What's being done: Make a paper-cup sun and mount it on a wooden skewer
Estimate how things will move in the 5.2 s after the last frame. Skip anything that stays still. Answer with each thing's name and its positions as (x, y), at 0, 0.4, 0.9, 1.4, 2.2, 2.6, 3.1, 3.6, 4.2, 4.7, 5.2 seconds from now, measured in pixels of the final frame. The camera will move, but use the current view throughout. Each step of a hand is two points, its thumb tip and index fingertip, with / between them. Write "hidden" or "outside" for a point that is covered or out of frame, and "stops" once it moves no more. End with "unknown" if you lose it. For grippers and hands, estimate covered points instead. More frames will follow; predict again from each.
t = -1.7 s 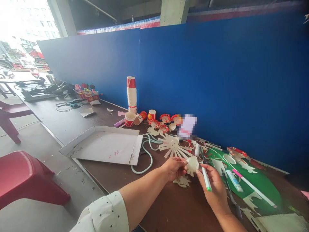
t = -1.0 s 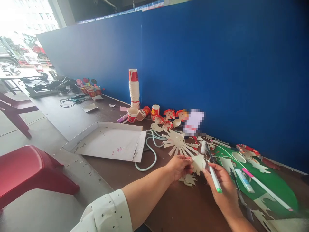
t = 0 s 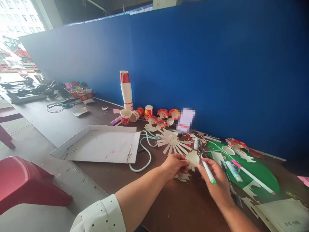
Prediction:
small white paper cutout: (193, 160) (189, 151) (184, 146) (184, 147) (185, 147) (186, 149) (187, 150) (188, 152) (188, 152) (187, 152) (191, 137)
white marker with green cap: (209, 172) (209, 171) (208, 173) (207, 175) (205, 181) (225, 171) (238, 175) (241, 182) (241, 183) (241, 184) (240, 186)
black-handled scissors: (203, 153) (203, 153) (203, 153) (203, 153) (203, 153) (203, 153) (203, 153) (203, 153) (206, 155) (213, 150) (230, 154)
left hand: (191, 161)/(186, 160) (187, 155)/(182, 154) (181, 148)/(178, 147) (181, 148)/(178, 148) (184, 149)/(180, 149) (185, 151)/(181, 151) (186, 153)/(182, 153) (187, 154)/(183, 154) (187, 154)/(182, 154) (188, 153)/(181, 154) (193, 138)/(186, 139)
right hand: (198, 164)/(201, 160) (200, 163)/(201, 160) (200, 165)/(200, 160) (198, 167)/(197, 161) (211, 177)/(192, 164) (229, 173)/(217, 158) (247, 179)/(226, 160) (244, 172)/(229, 162) (210, 161)/(206, 156) (213, 152)/(210, 147) (226, 156)/(225, 152)

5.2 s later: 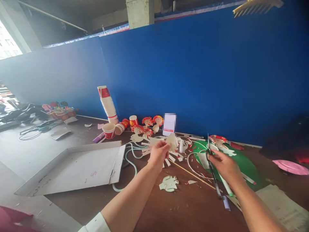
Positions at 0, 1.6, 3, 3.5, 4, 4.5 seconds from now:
small white paper cutout: (172, 142) hidden (186, 179) stops
black-handled scissors: (209, 153) hidden (206, 159) stops
wooden skewer: (193, 174) (193, 174) (193, 174) (193, 174) (189, 173) (203, 159)
left hand: (172, 144)/(167, 145) (185, 164)/(186, 161) (159, 142)/(161, 143) (147, 147)/(146, 144) (151, 152)/(148, 144) (147, 143)/(143, 137)
right hand: (208, 154)/(208, 150) (184, 141)/(186, 144) (202, 150)/(203, 155) (205, 165)/(208, 169) (202, 178)/(201, 179) (210, 169)/(214, 173)

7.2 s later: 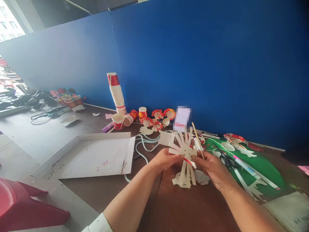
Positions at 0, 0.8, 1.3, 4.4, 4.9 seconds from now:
black-handled scissors: (227, 160) (227, 160) (218, 156) hidden hidden
wooden skewer: (199, 145) (199, 143) (208, 165) hidden hidden
paper-cup sun with cut rays: (186, 153) (186, 155) (181, 150) hidden (183, 137)
left hand: (185, 156)/(184, 155) (186, 154)/(185, 148) (179, 149)/(175, 145) unknown
right hand: (192, 155)/(190, 153) (192, 153)/(192, 157) (219, 157)/(215, 155) (195, 154)/(188, 149) (195, 152)/(190, 153)

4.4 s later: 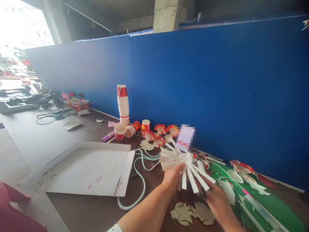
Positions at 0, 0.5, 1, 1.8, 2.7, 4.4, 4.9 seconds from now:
right hand: (198, 183)/(191, 175) (199, 181)/(193, 181) (198, 183)/(192, 175) (198, 183)/(194, 177) (199, 183)/(193, 176) (199, 181)/(193, 176) (202, 178)/(198, 170)

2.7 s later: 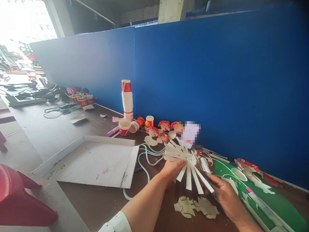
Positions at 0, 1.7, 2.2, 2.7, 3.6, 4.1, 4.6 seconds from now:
black-handled scissors: hidden hidden (209, 162) (207, 180) (208, 183) stops
paper-cup sun with cut rays: (190, 160) hidden (193, 161) (183, 157) (186, 161) stops
right hand: (204, 179)/(197, 172) (203, 177)/(197, 172) (206, 175)/(202, 167) (208, 181)/(198, 175) (205, 184)/(197, 180) stops

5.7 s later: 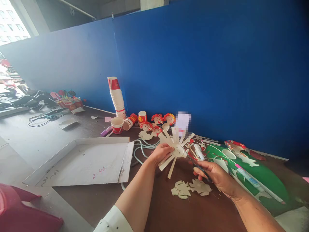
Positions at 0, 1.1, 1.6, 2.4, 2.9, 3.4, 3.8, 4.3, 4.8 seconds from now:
black-handled scissors: (199, 167) (199, 167) (198, 167) (201, 163) (201, 162) (208, 161) (201, 160) (188, 165) (189, 164)
paper-cup sun with cut rays: (178, 150) (178, 149) (178, 150) (177, 148) (187, 160) (198, 151) (191, 148) (178, 139) (179, 139)
left hand: (176, 148)/(176, 149) (177, 149)/(177, 150) (177, 148)/(177, 151) (175, 147)/(175, 150) (185, 155)/(186, 156) (197, 168)/(198, 159) (187, 151)/(185, 153) (175, 143)/(174, 144) (176, 143)/(176, 142)
right hand: (196, 167)/(189, 163) (195, 168)/(188, 165) (195, 168)/(188, 164) (198, 162)/(194, 158) (194, 161)/(196, 156) (205, 154)/(209, 152) (198, 155)/(199, 153) (185, 164)/(183, 164) (186, 163)/(183, 162)

